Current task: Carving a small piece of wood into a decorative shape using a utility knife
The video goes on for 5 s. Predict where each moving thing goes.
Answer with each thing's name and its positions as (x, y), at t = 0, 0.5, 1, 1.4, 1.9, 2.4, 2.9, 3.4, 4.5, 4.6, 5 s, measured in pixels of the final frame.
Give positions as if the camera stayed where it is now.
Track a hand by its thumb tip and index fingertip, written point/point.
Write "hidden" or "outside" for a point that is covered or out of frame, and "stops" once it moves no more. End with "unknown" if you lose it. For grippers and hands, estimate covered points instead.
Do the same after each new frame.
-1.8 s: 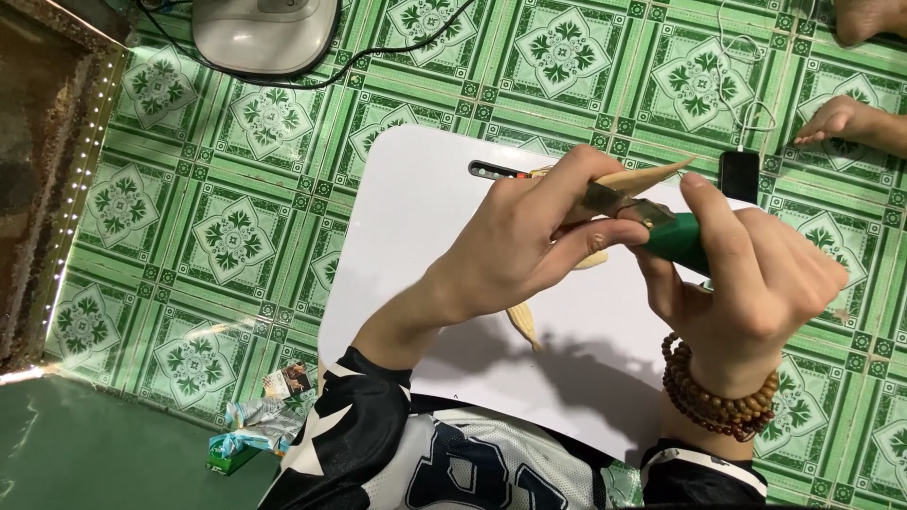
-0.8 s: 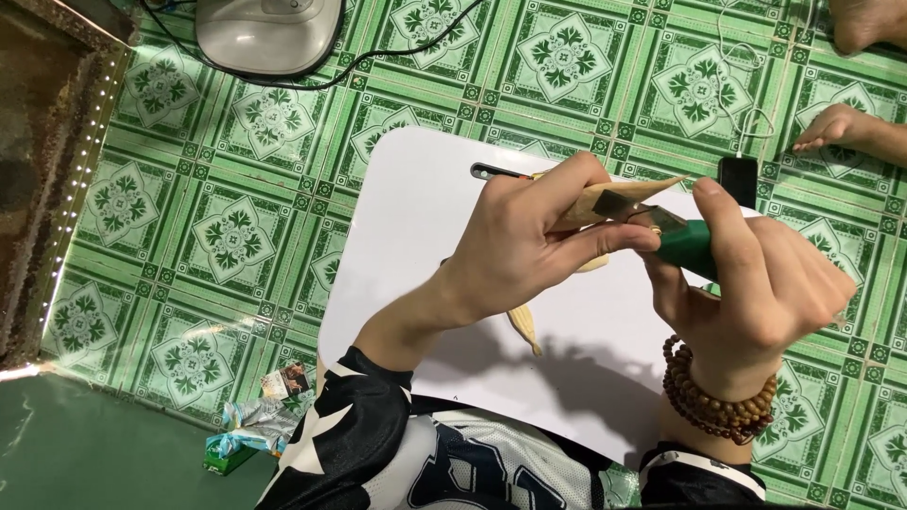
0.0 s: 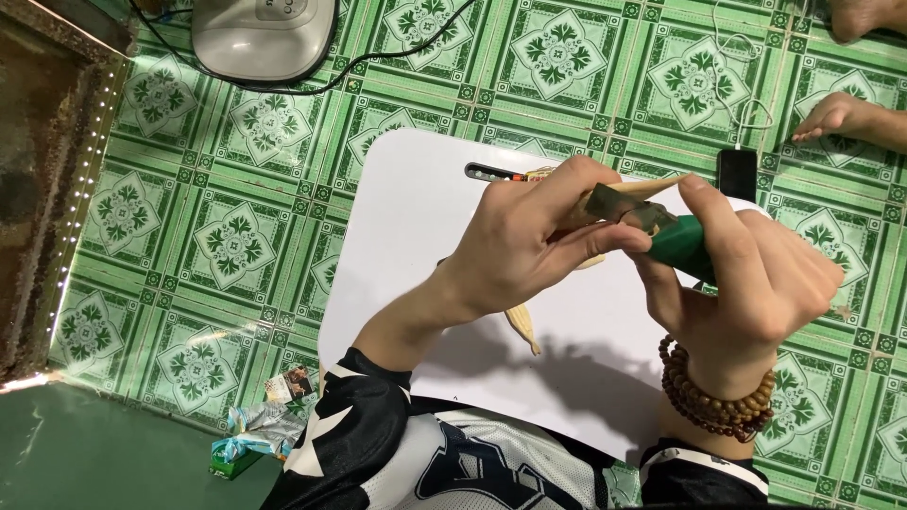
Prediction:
tapered wooden carving: (616, 191) (593, 200) (624, 189) (593, 200) (592, 194) (582, 199) (588, 196) (578, 201) (632, 221) (640, 209) (601, 189)
green-handled utility knife: (675, 238) (685, 237) (672, 237) (684, 235) (669, 235) (678, 236) (676, 235) (678, 235) (803, 251) (820, 254) (727, 263)
left hand: (638, 247)/(626, 195) (647, 249)/(615, 211) (640, 246)/(632, 180) (647, 241)/(629, 197) (637, 239)/(616, 202) (641, 242)/(605, 216) (647, 247)/(605, 200) (641, 235)/(583, 225) (621, 200)/(634, 208) (612, 205)/(626, 174) (646, 254)/(657, 213)
right hand: (637, 229)/(691, 173) (642, 230)/(704, 175) (630, 220)/(685, 173) (644, 226)/(704, 173) (635, 222)/(689, 170) (639, 225)/(697, 174) (631, 214)/(686, 174) (640, 225)/(700, 173) (707, 240)/(715, 232) (729, 237)/(734, 234) (652, 252)/(655, 247)

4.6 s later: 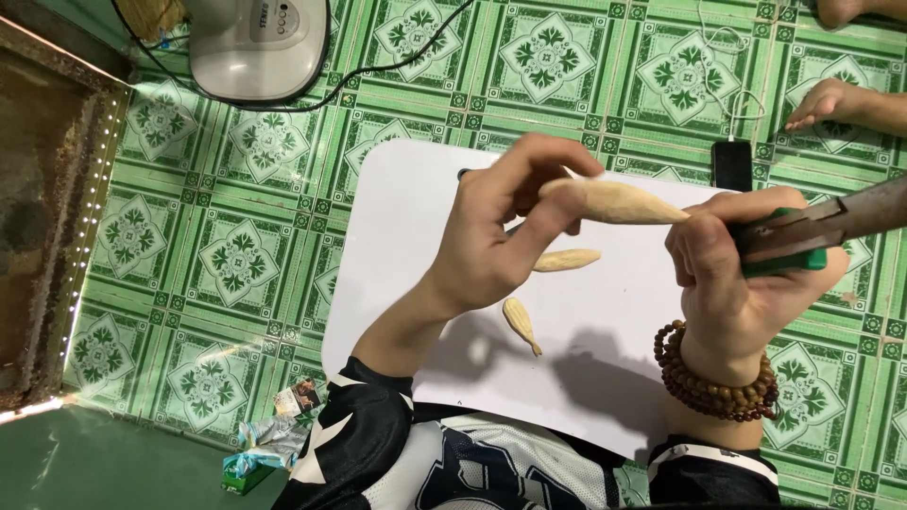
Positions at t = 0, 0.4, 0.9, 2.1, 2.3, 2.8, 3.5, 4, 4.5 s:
tapered wooden carving: (612, 203) (575, 185) (583, 183) (595, 183) (591, 166) (576, 182) (587, 207) (579, 188) (578, 182)
green-handled utility knife: (794, 237) (706, 251) (696, 234) (660, 219) (693, 226) (723, 237) (724, 230) (637, 231) (638, 224)
left hand: (580, 200)/(594, 170) (618, 246)/(627, 206) (569, 214)/(580, 249) (570, 208)/(627, 184) (577, 208)/(624, 154) (604, 230)/(615, 177) (590, 237)/(624, 185) (588, 245)/(615, 155) (604, 236)/(603, 159)
right hand: (703, 225)/(710, 221) (631, 244)/(635, 239) (632, 252)/(641, 204) (627, 236)/(646, 187) (640, 235)/(654, 197) (650, 235)/(649, 226) (649, 246)/(677, 185) (608, 254)/(620, 199) (604, 214)/(632, 173)

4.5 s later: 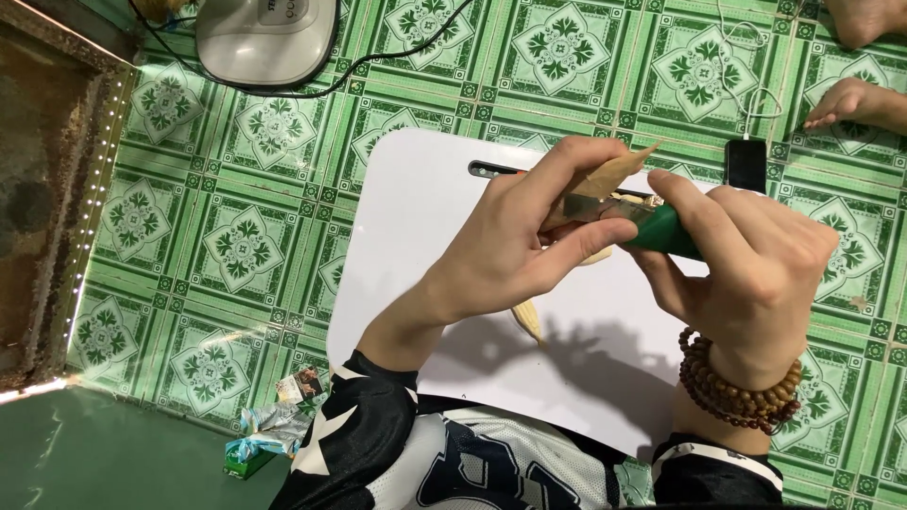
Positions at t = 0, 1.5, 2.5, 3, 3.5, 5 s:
tapered wooden carving: (601, 181) (574, 192) (622, 175) (583, 162) (599, 172) (633, 169)
green-handled utility knife: (658, 227) (670, 214) (663, 231) (731, 220) (715, 225) (660, 229)
left hand: (626, 238)/(629, 159) (629, 221)/(612, 194) (610, 224)/(654, 144) (587, 191)/(631, 143) (589, 194)/(637, 147) (626, 236)/(660, 131)
right hand: (623, 215)/(655, 174) (632, 204)/(694, 146) (629, 220)/(680, 161) (672, 202)/(740, 151) (654, 223)/(715, 159) (623, 225)/(664, 172)

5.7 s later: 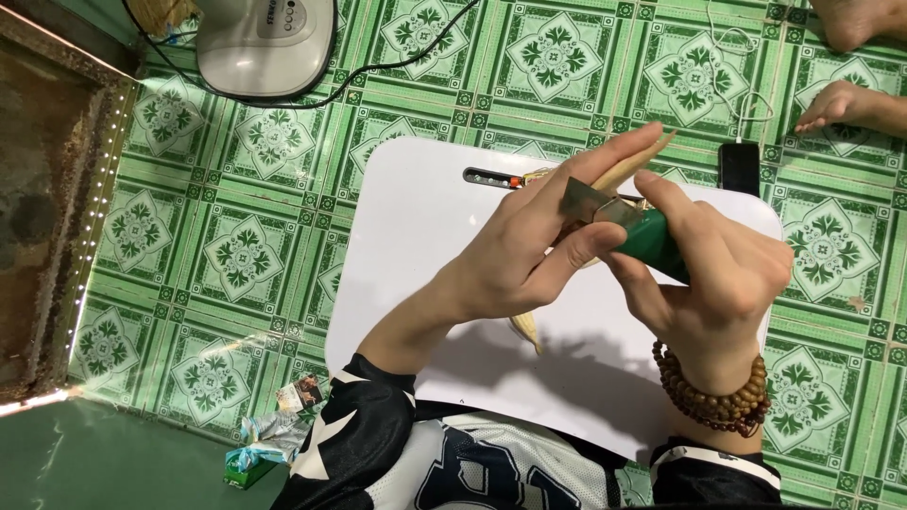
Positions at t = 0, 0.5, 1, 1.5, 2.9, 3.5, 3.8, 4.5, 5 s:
tapered wooden carving: (615, 176) (593, 201) (592, 204) (588, 198) (584, 205) (621, 177) (595, 203) (606, 171) (604, 178)
green-handled utility knife: (643, 232) (661, 229) (663, 231) (655, 230) (671, 235) (645, 234) (667, 234) (643, 242) (650, 243)
left hand: (621, 237)/(644, 142) (640, 237)/(654, 173) (635, 239)/(641, 170) (635, 235)/(637, 162) (637, 248)/(630, 191) (623, 226)/(645, 144) (635, 234)/(645, 170) (632, 250)/(616, 130) (629, 258)/(617, 157)
right hand: (597, 228)/(641, 176) (617, 217)/(669, 169) (617, 216)/(669, 167) (616, 221)/(661, 169) (622, 224)/(693, 166) (607, 228)/(659, 168) (622, 228)/(688, 164) (601, 234)/(645, 179) (607, 233)/(665, 173)

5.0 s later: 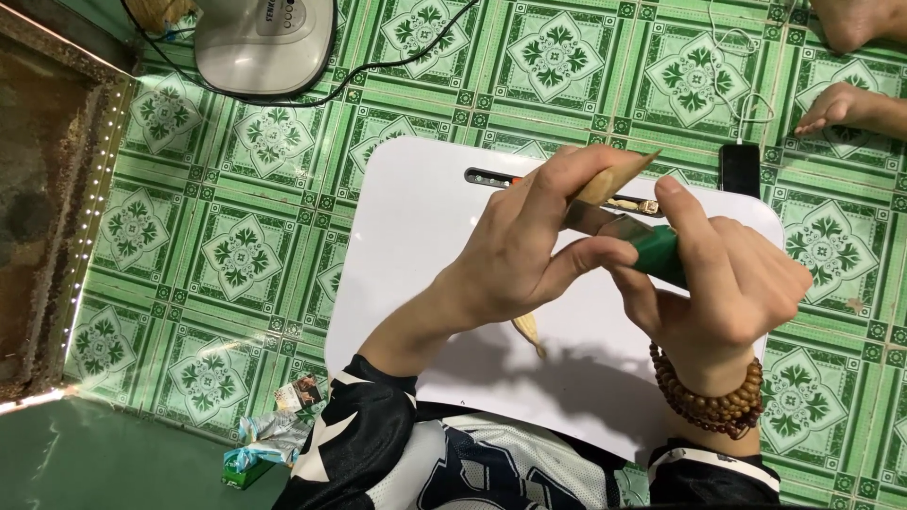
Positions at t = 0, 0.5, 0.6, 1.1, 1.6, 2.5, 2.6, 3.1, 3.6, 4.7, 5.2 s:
tapered wooden carving: (607, 180) (611, 178) (609, 178) (612, 187) (608, 178) (595, 183) (603, 179) (617, 198) (605, 180) (615, 199) (610, 197)
left hand: (631, 260)/(619, 158) (627, 266)/(618, 146) (624, 262)/(616, 146) (620, 269)/(624, 135) (624, 260)/(611, 155) (612, 243)/(610, 154) (619, 244)/(633, 131) (629, 281)/(641, 162) (623, 268)/(620, 136) (627, 279)/(634, 170) (622, 278)/(629, 168)
right hand: (609, 234)/(667, 174) (599, 240)/(646, 180) (600, 237)/(652, 177) (607, 243)/(647, 184) (603, 230)/(655, 175) (598, 242)/(639, 179) (598, 240)/(642, 178) (607, 244)/(654, 187) (600, 241)/(636, 182) (597, 239)/(651, 184) (602, 241)/(648, 182)

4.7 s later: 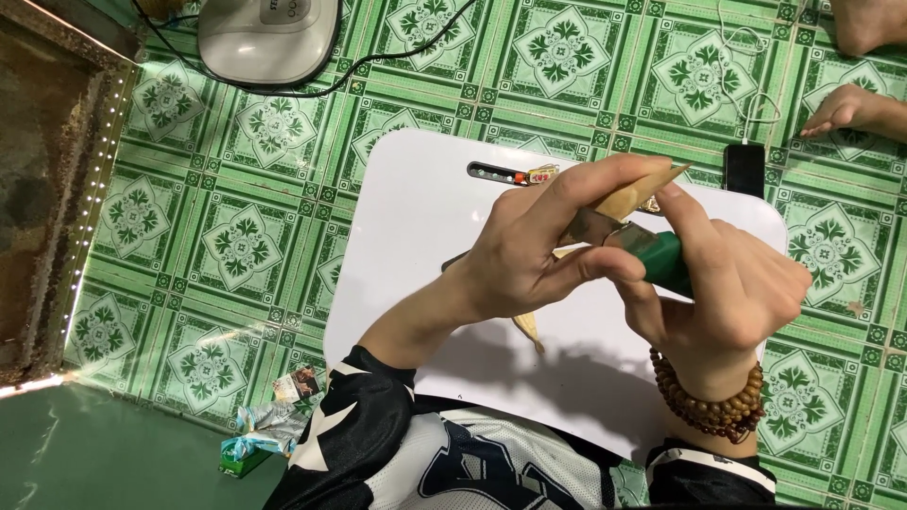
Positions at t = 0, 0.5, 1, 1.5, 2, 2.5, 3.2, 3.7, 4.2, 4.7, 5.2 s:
tapered wooden carving: (628, 197) (623, 195) (612, 200) (613, 200) (614, 200) (605, 200) (590, 214) (612, 182) (591, 205) (597, 194) (615, 163)
green-handled utility knife: (658, 255) (654, 253) (661, 248) (663, 248) (660, 251) (661, 248) (662, 248) (658, 242) (667, 236) (677, 226) (657, 230)
left hand: (637, 278)/(648, 167) (632, 277)/(643, 165) (636, 270)/(641, 174) (642, 264)/(643, 173) (639, 276)/(643, 168) (639, 269)/(640, 163) (639, 261)/(636, 184) (638, 261)/(644, 147) (641, 249)/(636, 168) (646, 250)/(658, 145) (626, 233)/(629, 132)
right hand: (607, 238)/(664, 182) (612, 239)/(660, 180) (615, 233)/(673, 172) (612, 233)/(672, 174) (610, 240)/(658, 183) (605, 236)/(666, 178) (610, 239)/(674, 170) (600, 235)/(658, 178) (613, 228)/(671, 170) (625, 223)/(681, 162) (612, 237)/(658, 173)

